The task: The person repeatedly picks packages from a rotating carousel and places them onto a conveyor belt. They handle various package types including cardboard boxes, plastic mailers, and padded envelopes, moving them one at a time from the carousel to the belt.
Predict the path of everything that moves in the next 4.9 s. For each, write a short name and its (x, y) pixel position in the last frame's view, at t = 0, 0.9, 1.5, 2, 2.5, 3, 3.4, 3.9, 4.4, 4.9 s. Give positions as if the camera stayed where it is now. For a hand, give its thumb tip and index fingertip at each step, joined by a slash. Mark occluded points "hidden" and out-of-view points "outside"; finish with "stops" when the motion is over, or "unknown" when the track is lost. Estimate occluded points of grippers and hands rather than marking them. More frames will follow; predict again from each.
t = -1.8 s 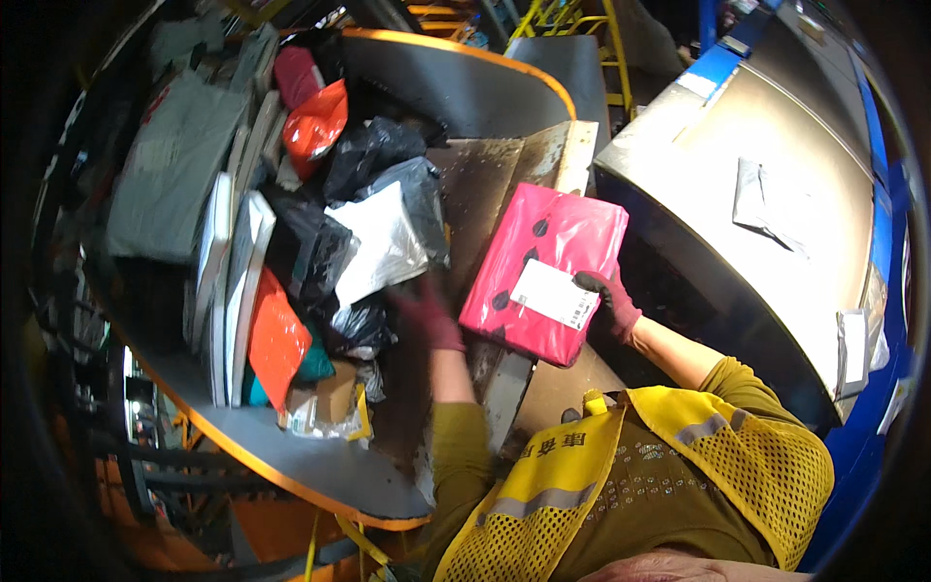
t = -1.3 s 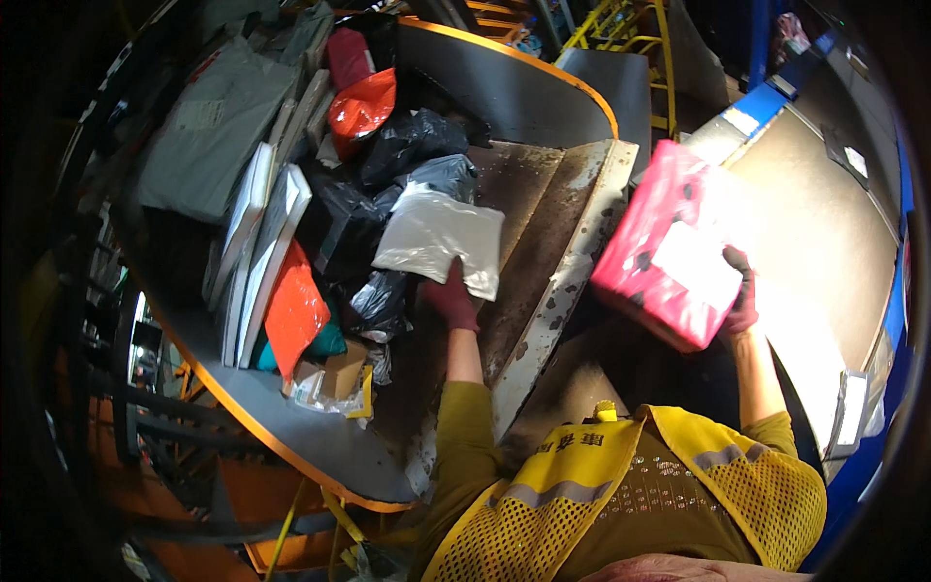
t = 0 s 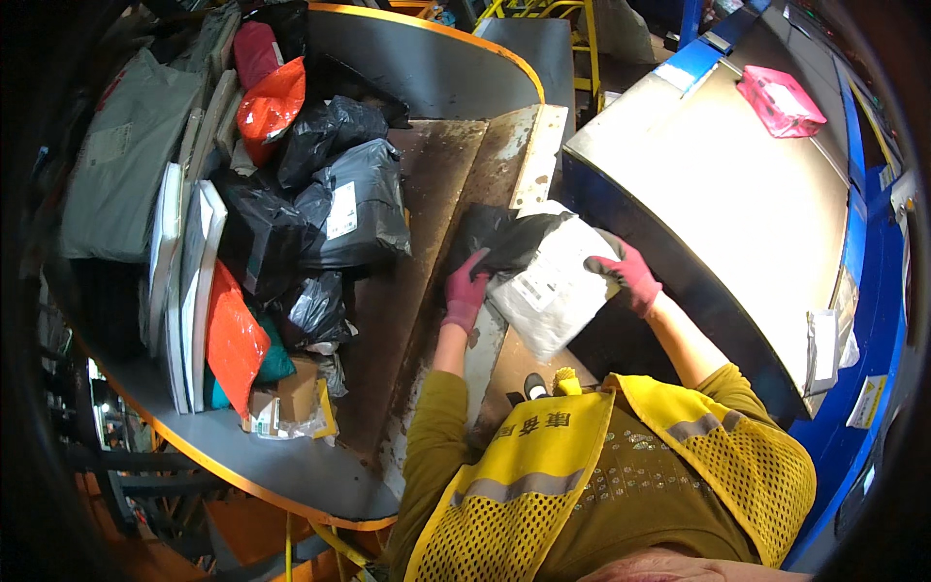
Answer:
white plastic mailer: (556, 284) (670, 279) (710, 214) (755, 198) (755, 198) (755, 198) hidden hidden hidden hidden
black mailer with white label: (502, 240) (544, 251) (430, 238) (537, 239) (594, 272) (768, 177) (774, 195) (789, 127) hidden hidden
bulky dark gray wrapped parcel: (354, 207) (354, 207) (354, 207) (354, 207) (354, 207) (354, 207) (367, 207) (463, 268) (551, 202) (749, 173)
small black plastic bag parcel: (314, 308) (314, 308) (314, 308) (314, 308) (314, 308) (314, 308) (314, 308) (314, 308) (314, 308) (359, 327)
left hand: (490, 272)/(485, 243) (490, 276)/(508, 247) (395, 258)/(392, 258) (490, 253)/(518, 245) (480, 247)/(505, 254) (374, 252)/(378, 246) (343, 225)/(360, 214) (418, 303)/(449, 285) (539, 301)/(494, 265) (333, 311)/(318, 315)
right hand: (593, 258)/(590, 235) (678, 267)/(654, 232) (783, 205)/(788, 194) (627, 248)/(629, 203) (638, 237)/(631, 224) (771, 189)/(782, 188) (755, 218)/(780, 217) (547, 258)/(566, 222) (659, 208)/(640, 198) (795, 217)/(798, 214)

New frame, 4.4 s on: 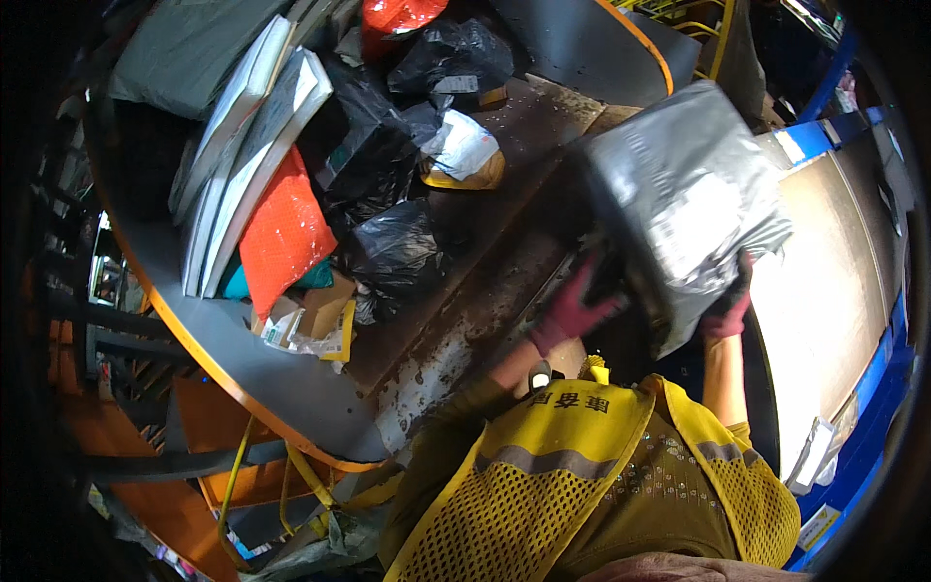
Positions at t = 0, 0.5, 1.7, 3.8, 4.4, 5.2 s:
bulky dark gray wrapped parcel: (687, 211) (821, 266) hidden hidden hidden hidden
small black plastic bag parcel: (393, 250) (405, 254) (806, 253) hidden hidden hidden
long white and blue box: (269, 167) (269, 167) (251, 182) (778, 221) (836, 294) hidden
long white and blue box: (236, 109) (236, 109) (236, 109) (236, 109) (236, 109) (470, 263)
long white and blue box: (208, 218) (208, 218) (208, 218) (257, 311) (270, 310) (380, 285)
large gray Express mailer: (189, 51) (189, 51) (189, 51) (189, 51) (189, 51) (190, 91)
left hand: (604, 298)/(574, 245) (381, 229)/(362, 227) (311, 150)/(268, 125) (296, 241)/(252, 213) (307, 330)/(268, 332) (203, 178)/(134, 183)
right hand: (743, 260)/(728, 242) (838, 326)/(840, 325) (783, 285)/(782, 282) (774, 273)/(779, 267) (540, 268)/(528, 247) (650, 206)/(621, 187)

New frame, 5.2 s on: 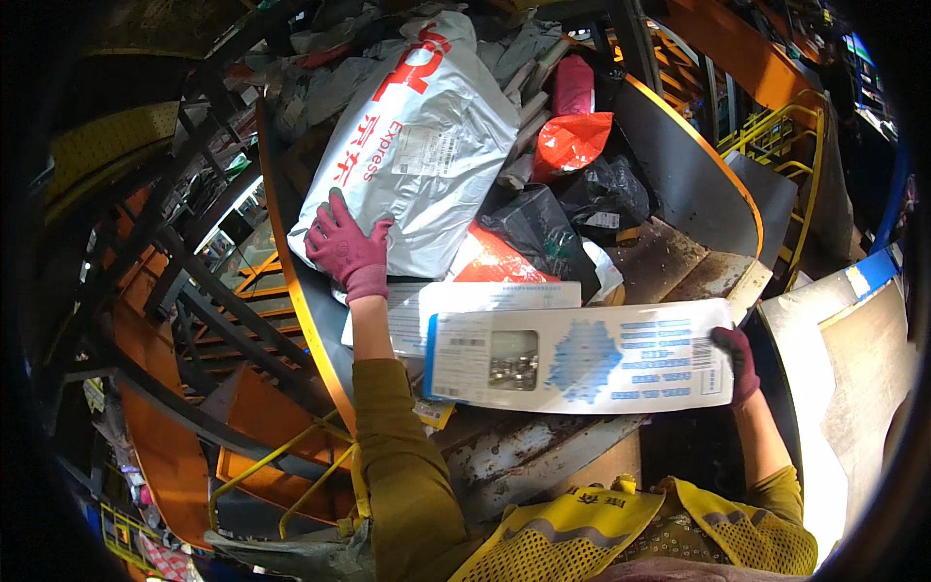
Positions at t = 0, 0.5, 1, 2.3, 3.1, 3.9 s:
long white and blue box: (579, 358) (655, 366) (712, 346) (687, 271) stops
large gray Express mailer: (412, 153) (485, 185) (449, 240) (516, 347) (819, 404) hidden
black plastic-wrapped box: (538, 240) (538, 240) (538, 240) (538, 240) (538, 240) (686, 322)
left hand: (387, 220)/(329, 193) (496, 252)/(483, 267) (338, 259)/(319, 278) (464, 437)/(431, 409) (790, 356)/(799, 359) (661, 366)/(651, 334)
right hand: (722, 334)/(704, 319) (771, 356)/(756, 355) (816, 345)/(796, 337) (633, 379)/(611, 382) (833, 463)/(861, 435) (711, 327)/(728, 307)

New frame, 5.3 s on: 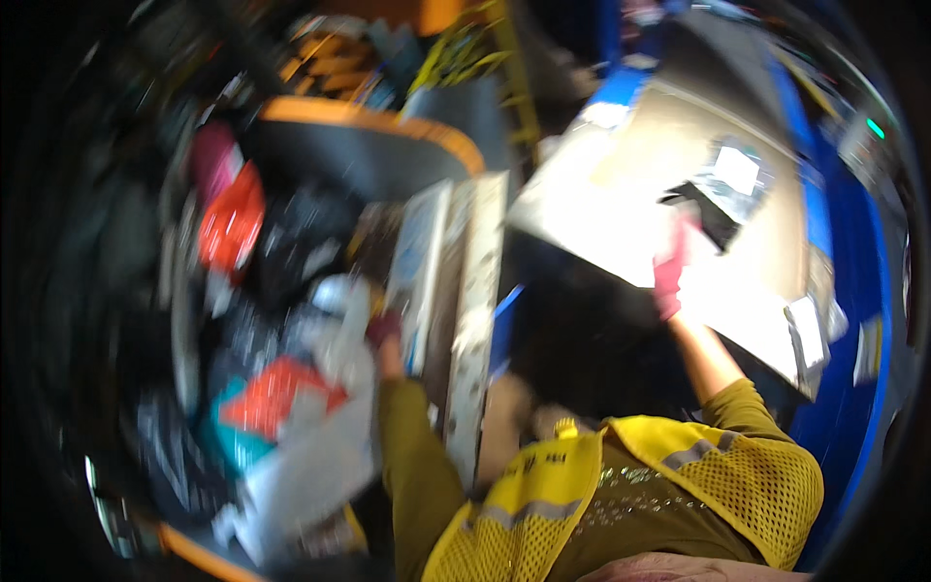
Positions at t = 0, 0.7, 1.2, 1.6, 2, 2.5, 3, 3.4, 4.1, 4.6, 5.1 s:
long white and blue box: (417, 269) (478, 293) (662, 203) (685, 249) (685, 249) (685, 249) (685, 249) hidden hidden hidden hidden
long white and blue box: (308, 477) (308, 477) (308, 477) (308, 477) (308, 477) (308, 477) (308, 477) (308, 477) (329, 482) (368, 450) (441, 339)
soft white mailer with barcode: (342, 349) (342, 349) (368, 360) (434, 316) (505, 342) (626, 222) (603, 288) (482, 128) hidden hidden hidden
left hand: (391, 305)/(380, 315) (486, 326)/(460, 326) (351, 323)/(302, 327) (454, 333)/(449, 318) (553, 391)/(550, 366) (340, 394)/(301, 388) (559, 307)/(543, 284) (542, 205)/(490, 182) (353, 490)/(334, 491) (344, 465)/(335, 440) (412, 306)/(396, 289)
right hand: (645, 243)/(668, 214) (512, 329)/(504, 313) (678, 205)/(666, 202) (588, 272)/(568, 280) (548, 299)/(528, 314) (662, 210)/(636, 210) (648, 258)/(624, 255) (575, 290)/(565, 267) (418, 406)/(401, 385) (520, 381)/(508, 395) (551, 350)/(527, 348)

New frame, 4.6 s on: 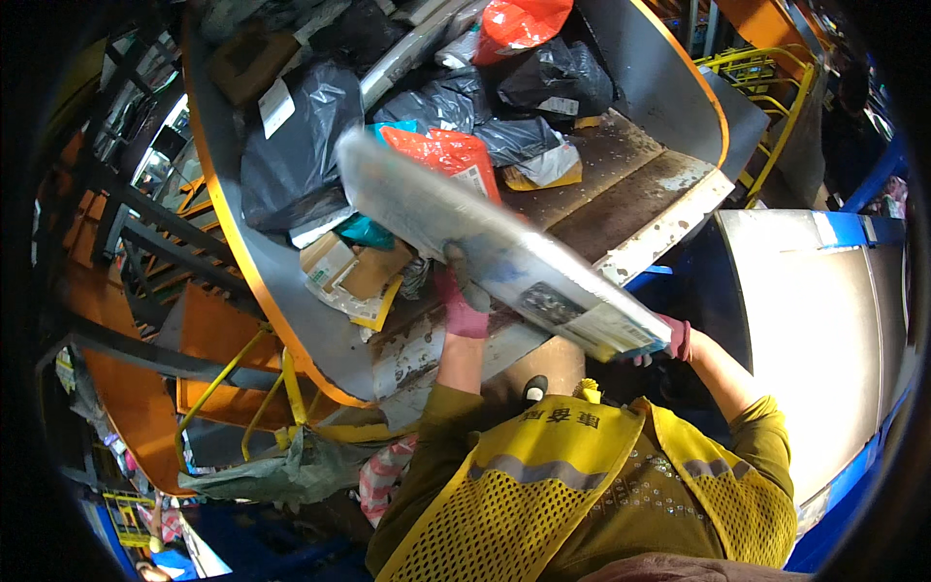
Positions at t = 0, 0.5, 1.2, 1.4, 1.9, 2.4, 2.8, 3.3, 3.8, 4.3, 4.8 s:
long white and blue box: (498, 250) (646, 228) (825, 335) (827, 345) hidden hidden hidden hidden hidden hidden hidden
large black bag parcel: (298, 145) (298, 145) (299, 156) (287, 163) (638, 277) (807, 334) (835, 363) (899, 326) hidden hidden hidden
long orange padded mailer: (448, 160) (448, 160) (448, 160) (448, 160) (448, 160) (448, 160) (488, 194) (692, 258) (768, 98) hidden hidden
flat white envelope: hidden hidden hidden hidden (320, 195) (320, 195) (320, 195) (320, 195) (313, 195) (519, 245) (739, 263)
left hand: (445, 249)/(453, 227) (629, 191)/(619, 171) (355, 224)/(350, 193) (352, 183)/(342, 165) (639, 380)/(659, 371) (700, 356)/(715, 315) (485, 185)/(468, 179) (637, 220)/(637, 200) (414, 215)/(371, 186) (535, 283)/(542, 260) (436, 278)/(396, 243)
right hand: (631, 323)/(609, 324) (675, 323)/(657, 306) (800, 345)/(803, 337) (793, 320)/(796, 310) (657, 305)/(621, 301) (789, 382)/(782, 368) (833, 384)/(846, 400) (672, 317)/(683, 290) (771, 134)/(781, 122) (571, 262)/(553, 252) (763, 299)/(744, 278)

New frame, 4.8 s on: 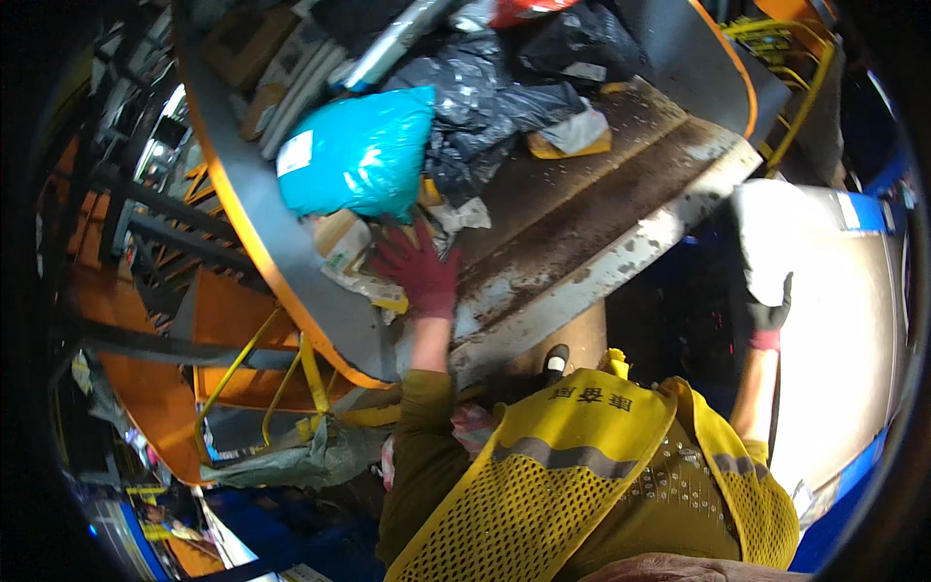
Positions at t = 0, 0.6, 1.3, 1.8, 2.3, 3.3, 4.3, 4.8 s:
flat white envelope: (771, 240) (845, 360) (845, 360) hidden hidden hidden hidden hidden
small cardboard box with label: (343, 240) (447, 260) (805, 263) (851, 344) (851, 344) hidden hidden hidden
teal plastic mailer: (358, 153) (358, 153) (355, 150) (420, 177) (611, 273) (849, 330) hidden hidden
brown cardboard box: (395, 245) (395, 245) (395, 245) (395, 245) (395, 245) (404, 239) (776, 259) (846, 344)
small crumpled white pouch: (461, 218) (461, 218) (461, 218) (461, 218) (461, 218) (461, 218) (461, 218) (514, 223)
left hand: (460, 250)/(416, 215) (456, 283)/(406, 259) (371, 183)/(354, 187) (433, 211)/(418, 203) (561, 312)/(559, 280) (432, 265)/(415, 221) (523, 215)/(470, 206) (494, 234)/(488, 227)
right hand: (790, 277)/(772, 254) (731, 259)/(734, 240) (809, 298)/(808, 290) (809, 270)/(819, 263) (657, 295)/(653, 268) (829, 342)/(832, 347) (795, 299)/(779, 277) (849, 338)/(855, 335)

